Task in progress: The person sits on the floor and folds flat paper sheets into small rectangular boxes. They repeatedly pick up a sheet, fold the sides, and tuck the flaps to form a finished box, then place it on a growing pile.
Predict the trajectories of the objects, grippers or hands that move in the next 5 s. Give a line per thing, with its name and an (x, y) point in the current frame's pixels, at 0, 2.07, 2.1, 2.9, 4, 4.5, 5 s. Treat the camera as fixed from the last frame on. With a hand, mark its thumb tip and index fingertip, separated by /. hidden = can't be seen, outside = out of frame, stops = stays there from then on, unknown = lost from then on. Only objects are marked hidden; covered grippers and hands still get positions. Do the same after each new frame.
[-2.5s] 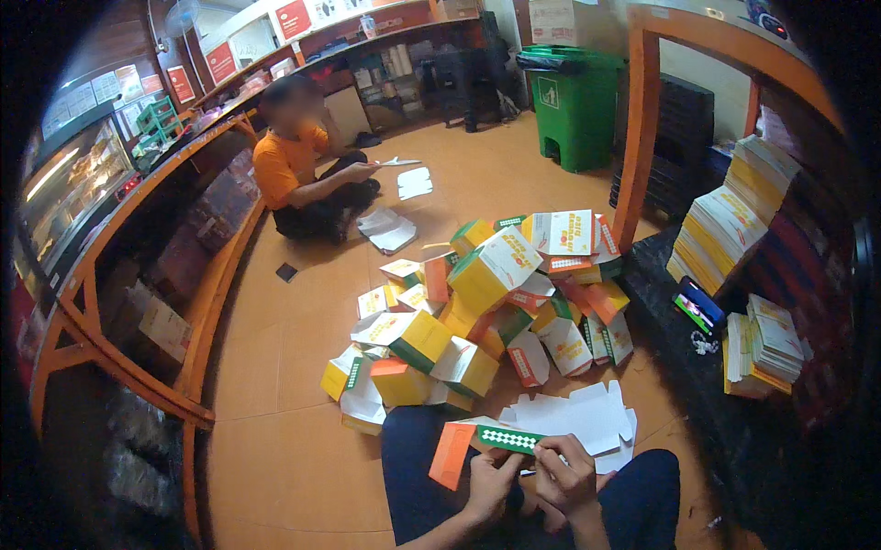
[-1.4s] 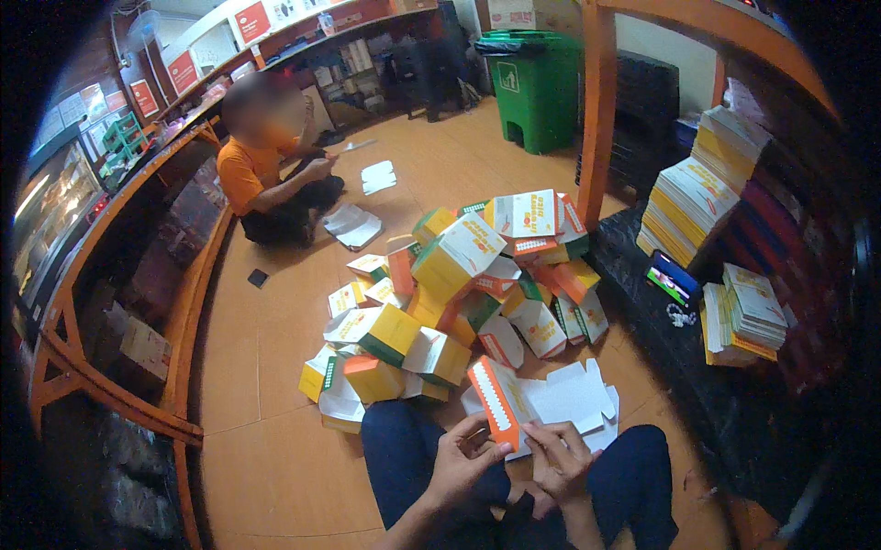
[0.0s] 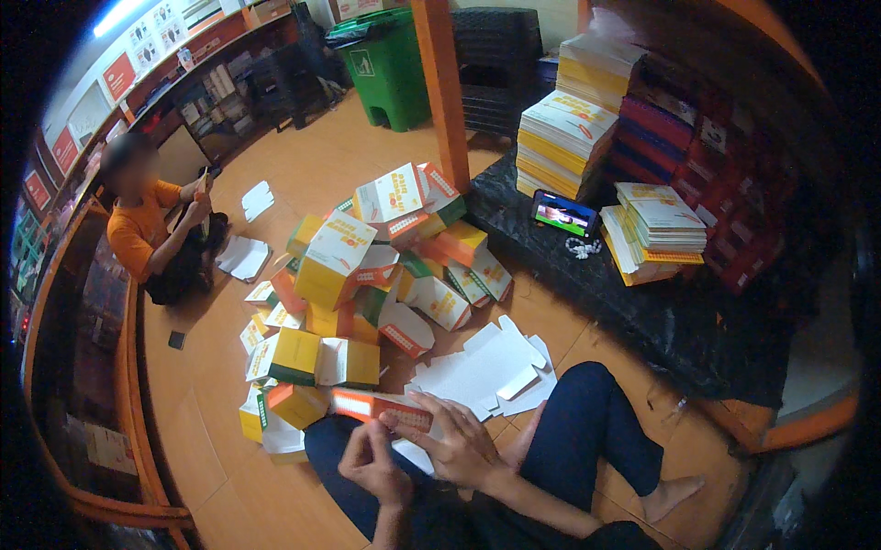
printed paper food box: (385, 415) (364, 457) (362, 454) (384, 475) (415, 399) (474, 413) (451, 461)
right hand: (424, 439)/(398, 411) (428, 445)/(412, 419) (427, 445)/(410, 416) (450, 432)/(445, 409) (459, 426)/(457, 393) (494, 378)/(491, 362) (456, 412)/(459, 412)

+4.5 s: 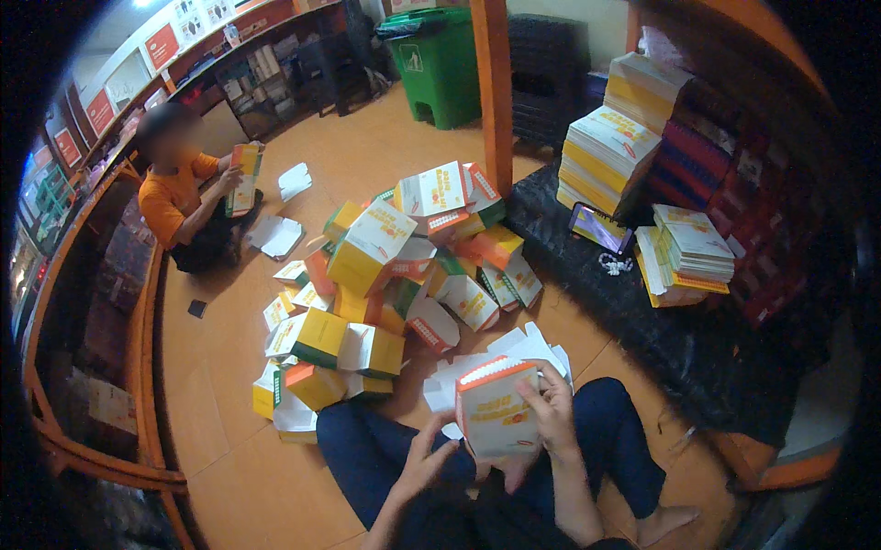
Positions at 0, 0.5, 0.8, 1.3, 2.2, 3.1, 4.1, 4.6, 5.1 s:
printed paper food box: (498, 411) (466, 457) (427, 430) (452, 410) (276, 314) (256, 330) stops
printed paper food box: (516, 349) (516, 349) (516, 349) (516, 349) (516, 349) (479, 391) (514, 454) (356, 408) (366, 410)
left hand: (460, 443)/(462, 412) (444, 417)/(447, 411) (399, 400)/(396, 388) (463, 444)/(464, 432) (318, 342)/(303, 339) (435, 394)/(443, 385) (424, 418)/(411, 403) (403, 423)/(401, 409) (415, 432)/(415, 427)
right hand: (518, 381)/(517, 365) (475, 410)/(478, 411) (461, 430)/(461, 410) (505, 403)/(502, 389) (448, 405)/(444, 390) (444, 419)/(443, 407) (442, 419)/(431, 403) (428, 432)/(416, 415) (430, 425)/(435, 417)

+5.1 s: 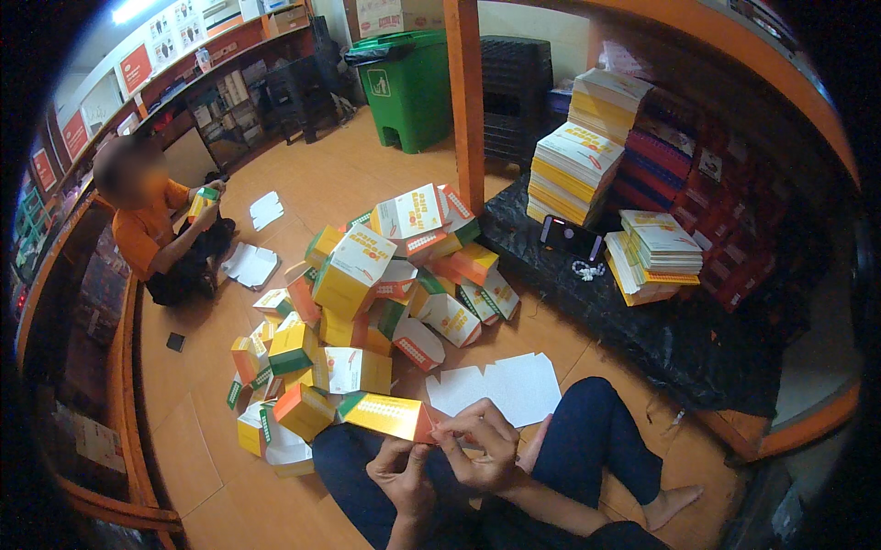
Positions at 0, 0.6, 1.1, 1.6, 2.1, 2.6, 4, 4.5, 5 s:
printed paper food box: (390, 417) (367, 427) (400, 410) (386, 415) (397, 411) (412, 408) (460, 387) (446, 380) (447, 403)
left hand: (421, 444)/(419, 440) (416, 437)/(399, 421) (452, 447)/(433, 433) (412, 436)/(398, 418) (425, 435)/(417, 417) (432, 436)/(413, 413) (444, 425)/(445, 415) (443, 433)/(442, 424) (424, 435)/(421, 421)
right hand: (436, 434)/(441, 426) (427, 444)/(408, 409) (453, 407)/(452, 390) (428, 442)/(413, 420) (433, 437)/(437, 426) (426, 440)/(430, 434) (452, 426)/(457, 417) (441, 433)/(447, 430) (442, 441)/(449, 437)

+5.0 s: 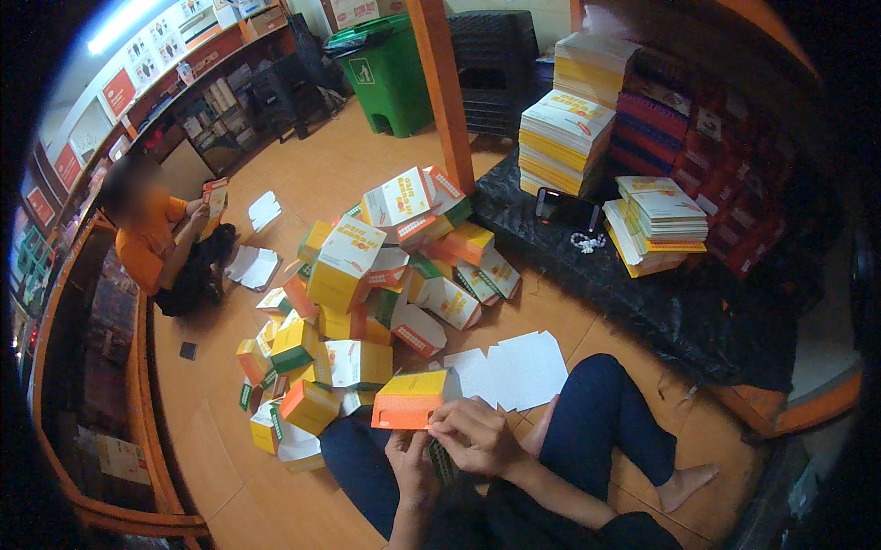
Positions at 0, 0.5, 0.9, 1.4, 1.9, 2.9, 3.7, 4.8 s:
printed paper food box: (413, 401) (419, 402) (424, 402) (393, 411) (371, 384) (410, 422) (429, 391) (406, 410)
left hand: (422, 426)/(419, 411) (436, 427)/(435, 417) (441, 431)/(438, 419) (407, 419)/(394, 400) (476, 432)/(465, 417) (441, 425)/(443, 417) (441, 409)/(440, 398) (430, 428)/(424, 422)
right hand: (437, 432)/(443, 428) (441, 421)/(453, 420) (442, 424)/(449, 416) (431, 456)/(427, 414) (472, 402)/(479, 405) (468, 425)/(456, 413) (471, 412)/(464, 398) (441, 431)/(437, 417)

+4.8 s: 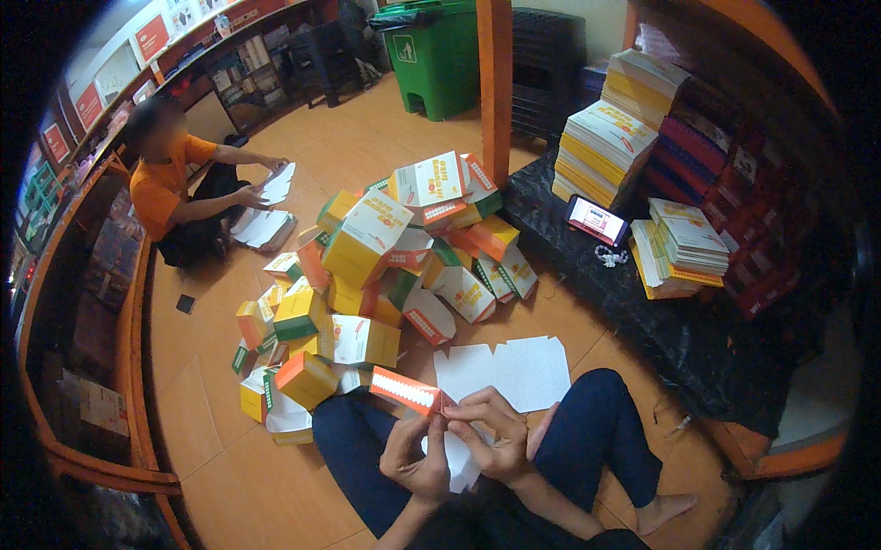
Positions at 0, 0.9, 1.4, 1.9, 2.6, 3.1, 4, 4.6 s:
printed paper food box: (416, 399) (389, 385) (387, 414) (384, 418) (408, 414) (409, 436) (425, 387) (498, 417)
left hand: (437, 420)/(431, 414) (433, 411)/(415, 395) (447, 429)/(432, 405) (435, 429)/(423, 405) (440, 424)/(435, 402) (442, 430)/(440, 411) (443, 421)/(437, 403) (452, 463)/(461, 443)
right hand: (449, 425)/(448, 410) (467, 418)/(463, 397) (462, 419)/(463, 406) (459, 423)/(458, 409) (471, 405)/(461, 365) (479, 406)/(472, 385) (465, 436)/(462, 412) (516, 378)/(507, 352)

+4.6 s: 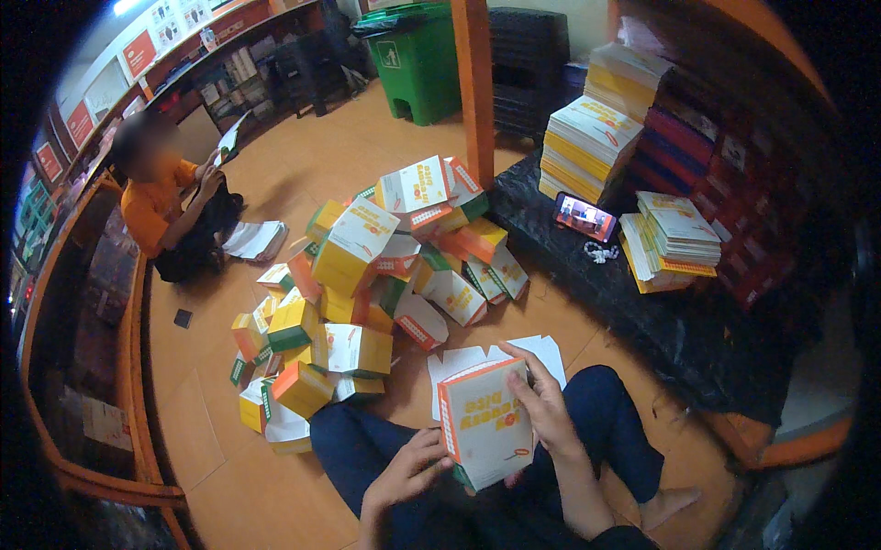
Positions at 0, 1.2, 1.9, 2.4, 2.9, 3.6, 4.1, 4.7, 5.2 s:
printed paper food box: (489, 419) (453, 399) (419, 412) (289, 332) stops
thin stack of flat white box sheets: (507, 355) (507, 355) (507, 355) (507, 355) (507, 355) (500, 368) (550, 412) (562, 441) (475, 414)
left hand: (447, 466)/(455, 446) (446, 438)/(440, 416) (401, 411)/(376, 374) (312, 372)/(299, 366) (412, 394)/(411, 380) (436, 390)/(425, 382) (449, 416)/(452, 418) (507, 457)/(503, 458) (371, 400)/(391, 400)
right hand: (505, 380)/(497, 354) (485, 396)/(478, 389) (450, 400)/(447, 373) (436, 401)/(452, 375) (445, 398)/(463, 372) (529, 349)/(541, 335) (592, 415)/(593, 391) (643, 395)/(633, 390) (512, 448)/(532, 415)

